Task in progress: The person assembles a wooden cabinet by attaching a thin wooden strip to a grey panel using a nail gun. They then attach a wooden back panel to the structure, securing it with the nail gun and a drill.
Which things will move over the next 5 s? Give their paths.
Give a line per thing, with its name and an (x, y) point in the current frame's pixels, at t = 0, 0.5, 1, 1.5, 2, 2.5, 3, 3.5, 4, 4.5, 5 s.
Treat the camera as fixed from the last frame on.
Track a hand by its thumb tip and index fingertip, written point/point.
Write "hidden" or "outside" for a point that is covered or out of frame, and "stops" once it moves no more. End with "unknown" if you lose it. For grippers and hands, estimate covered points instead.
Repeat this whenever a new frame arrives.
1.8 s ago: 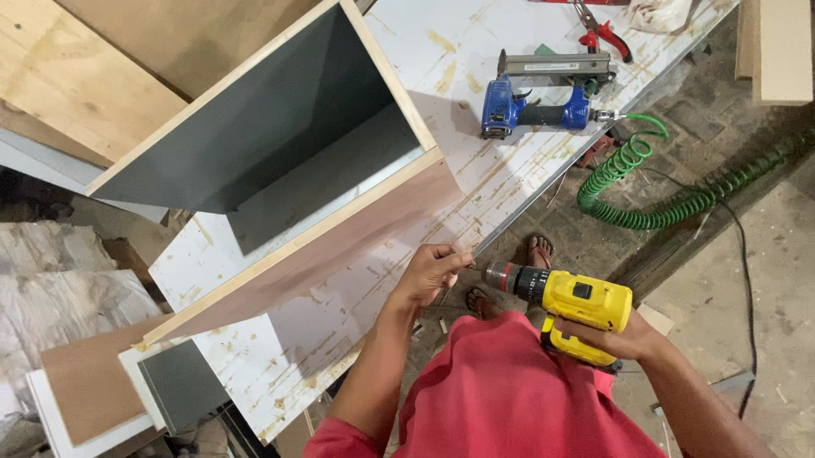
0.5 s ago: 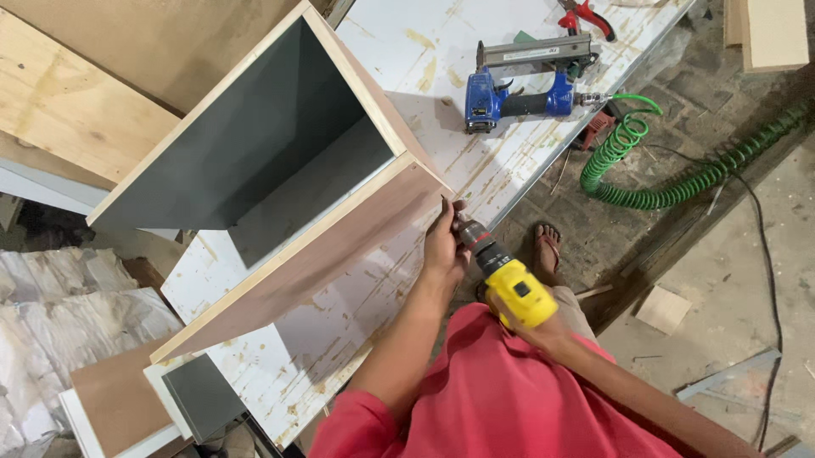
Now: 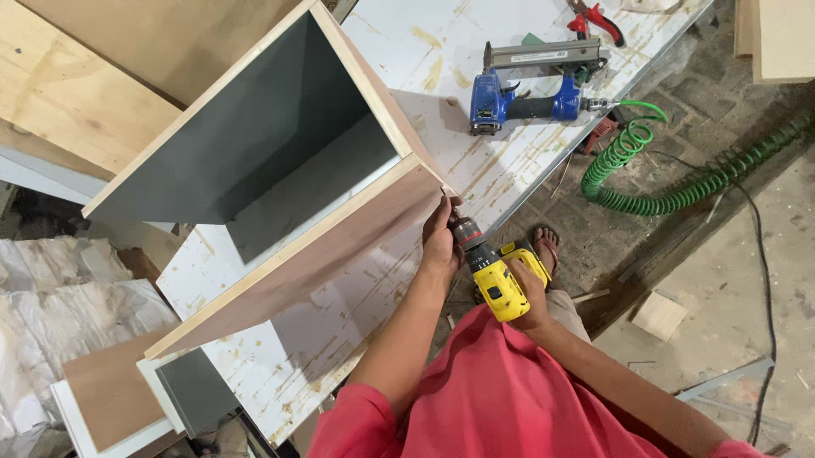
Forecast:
yellow cordless drill: (499, 285) (502, 281) (504, 277) (500, 277) (500, 276) (499, 276) (498, 275) (497, 270) (496, 266) (492, 259) (503, 255)
left hand: (447, 195)/(460, 199) (446, 194)/(459, 200) (445, 207)/(453, 222) (365, 61)/(336, 85) (375, 77)/(367, 99) (374, 79)/(368, 98) (373, 78)/(368, 99) (375, 77)/(370, 98) (373, 78)/(369, 97) (373, 78)/(371, 97) (361, 72)/(354, 95)
right hand: (491, 286)/(494, 264) (493, 277)/(494, 262) (493, 280)/(496, 266) (489, 274)/(494, 269) (486, 272)/(494, 269) (484, 276)/(491, 270) (485, 275)/(492, 265) (483, 270)/(494, 263) (489, 256)/(500, 261) (486, 250)/(496, 255) (505, 259)/(511, 237)

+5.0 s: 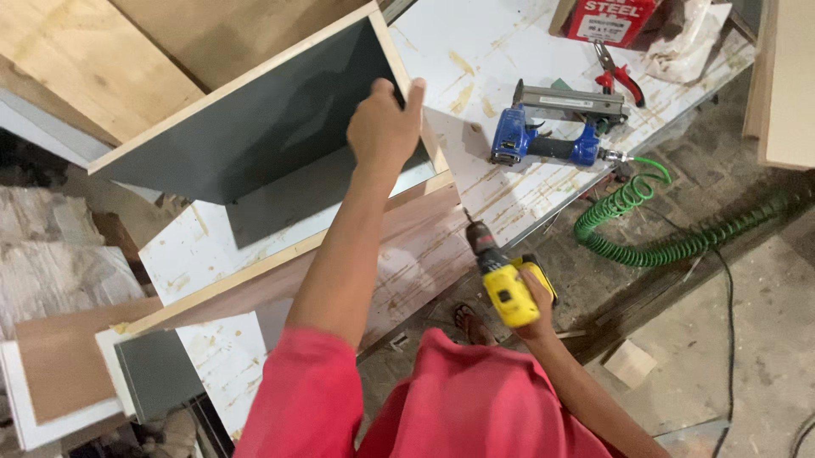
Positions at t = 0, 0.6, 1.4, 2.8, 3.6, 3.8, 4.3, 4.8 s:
yellow cordless drill: (507, 288) (561, 344) (540, 354) (559, 332) (497, 312) stops
black screw: hidden hidden (464, 273) (472, 277) (468, 230) stops
left hand: (418, 92)/(404, 112) (462, 276)/(467, 268) (460, 271)/(465, 271) (474, 272)/(471, 273) (474, 235)/(478, 240) stops
right hand: (509, 292)/(517, 272) (534, 354)/(543, 342) (540, 370)/(528, 347) (532, 349)/(541, 355) (482, 310)/(478, 303) stops

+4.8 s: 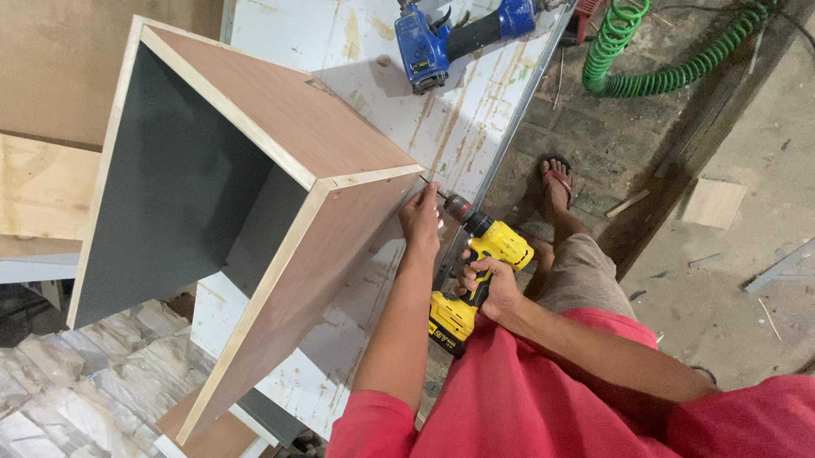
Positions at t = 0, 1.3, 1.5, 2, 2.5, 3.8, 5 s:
yellow cordless drill: (489, 257) (478, 255) (478, 254) (477, 253) (472, 247) (462, 234) outside
wooden cabinet with grey interior: (247, 206) (245, 218) (244, 219) (245, 222) (243, 215) (240, 213) (286, 254)
left hand: (432, 185)/(438, 187) (231, 85)/(180, 74) (232, 86)/(193, 75) (232, 87)/(180, 78) (230, 86)/(177, 78) (224, 90)/(171, 78) (314, 173)/(294, 175)
right hand: (473, 265)/(467, 256) (464, 264)/(462, 254) (464, 263)/(462, 255) (463, 261)/(462, 254) (457, 258)/(457, 251) (442, 246)/(443, 240) outside

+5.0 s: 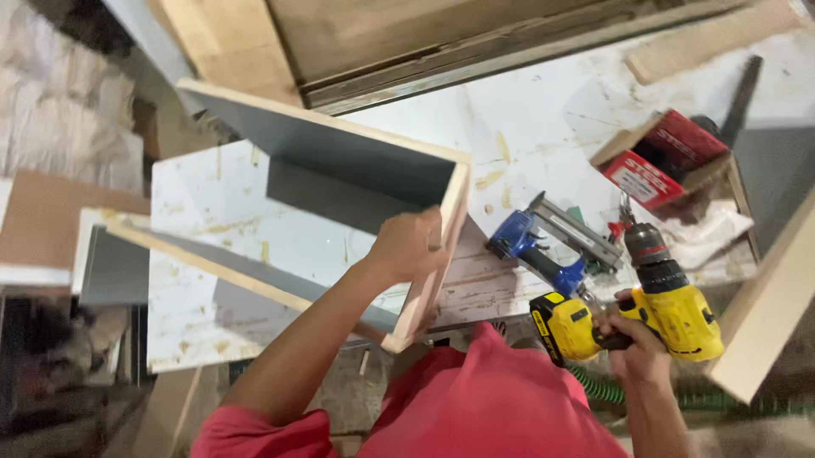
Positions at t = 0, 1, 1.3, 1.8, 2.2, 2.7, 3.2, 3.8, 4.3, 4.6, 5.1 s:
yellow cordless drill: (662, 312) (543, 287) (479, 290) (471, 272) (451, 295) (464, 291) (459, 285) (440, 297) (440, 299) (440, 300) (418, 305)
wooden cabinet with grey interior: (325, 223) (240, 235) (233, 250) stops
black screw: hidden hidden hidden hidden (358, 328) (347, 338) (333, 326) (303, 323) (303, 327) (303, 328) (315, 327)
left hand: (436, 249)/(426, 236) (217, 341)/(232, 337) (201, 360)/(211, 341) (346, 348)/(343, 331) (342, 328)/(351, 327) (339, 336)/(355, 336) (321, 326)/(336, 320) (305, 324)/(316, 312) (304, 327)/(314, 314) (303, 332)/(315, 321) (151, 334)/(157, 391)
right hand: (614, 317)/(621, 302) (511, 313)/(506, 291) (452, 322)/(454, 305) (449, 301)/(448, 293) (436, 328)/(467, 319) (458, 330)/(468, 320) (467, 304)/(465, 293) (458, 297)/(460, 293) (447, 293)/(452, 294) (438, 294)/(444, 298) (396, 314)/(409, 325)

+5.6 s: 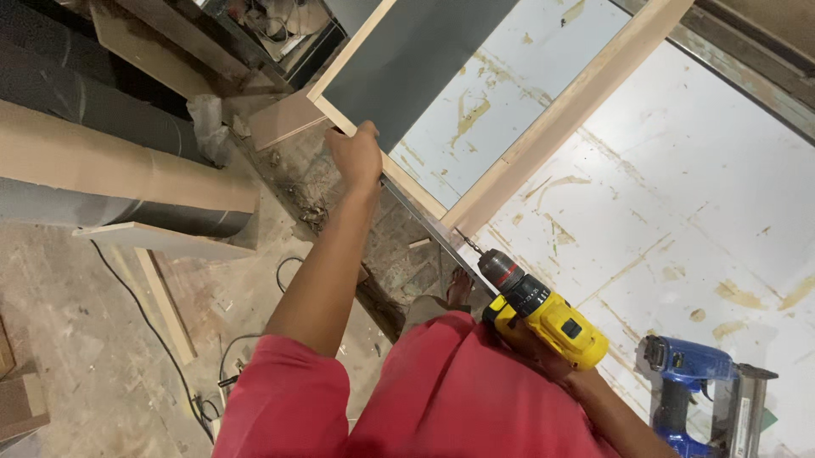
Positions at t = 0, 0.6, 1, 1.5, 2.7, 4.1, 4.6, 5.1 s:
yellow cordless drill: (550, 321) (540, 321) (538, 321) (532, 297) (580, 361) (578, 355) (567, 347) (547, 313)
wooden cabinet with grey interior: (474, 95) (471, 97) (470, 101) (477, 95) (466, 123) stops
black screw: hidden hidden hidden hidden (495, 265) (496, 258) (489, 257) (475, 235)
left hand: (373, 128)/(342, 129) (369, 132)/(354, 136) (371, 137)/(347, 138) (374, 135)/(333, 131) (497, 265)/(496, 254) (499, 264)/(505, 262) (493, 261)/(502, 260) (479, 242)/(485, 241)
right hand: (522, 289)/(521, 319) (508, 308)/(518, 318) (548, 317)/(515, 309) (557, 296)/(529, 284) (587, 386)/(576, 363) (560, 376)/(565, 362) (538, 361)/(549, 348) (520, 322)/(527, 320)

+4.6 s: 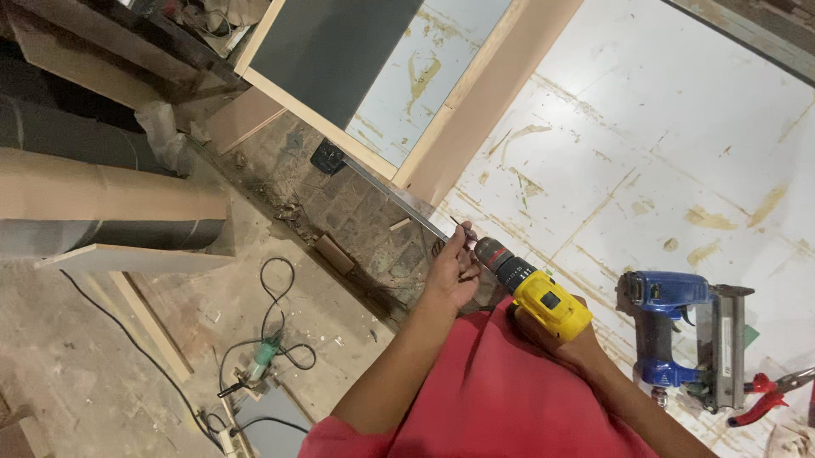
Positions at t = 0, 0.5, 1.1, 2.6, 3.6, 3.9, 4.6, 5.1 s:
yellow cordless drill: (545, 300) (519, 269) (516, 268) (512, 267) (504, 269) (501, 266) (494, 259) (493, 256)
wooden cabinet with grey interior: (397, 83) (397, 83) (397, 83) (397, 83) (388, 75) (386, 70) (392, 67) (396, 73)
black screw: (456, 223) (439, 204) (436, 204) (439, 197) (433, 202) (433, 201) (432, 199) hidden
left hand: (460, 227)/(469, 224) (444, 210)/(451, 208) (444, 210)/(449, 209) (413, 199)/(416, 205) (308, 98)/(278, 101) (310, 98)/(278, 100) (313, 97)/(267, 101) (312, 94)/(270, 100)
right hand: (519, 319)/(528, 304) (493, 283)/(500, 279) (488, 281)/(499, 287) (486, 278)/(495, 284) (479, 280)/(485, 286) (478, 279)/(481, 282) (466, 268)/(475, 277) (464, 261)/(475, 272)

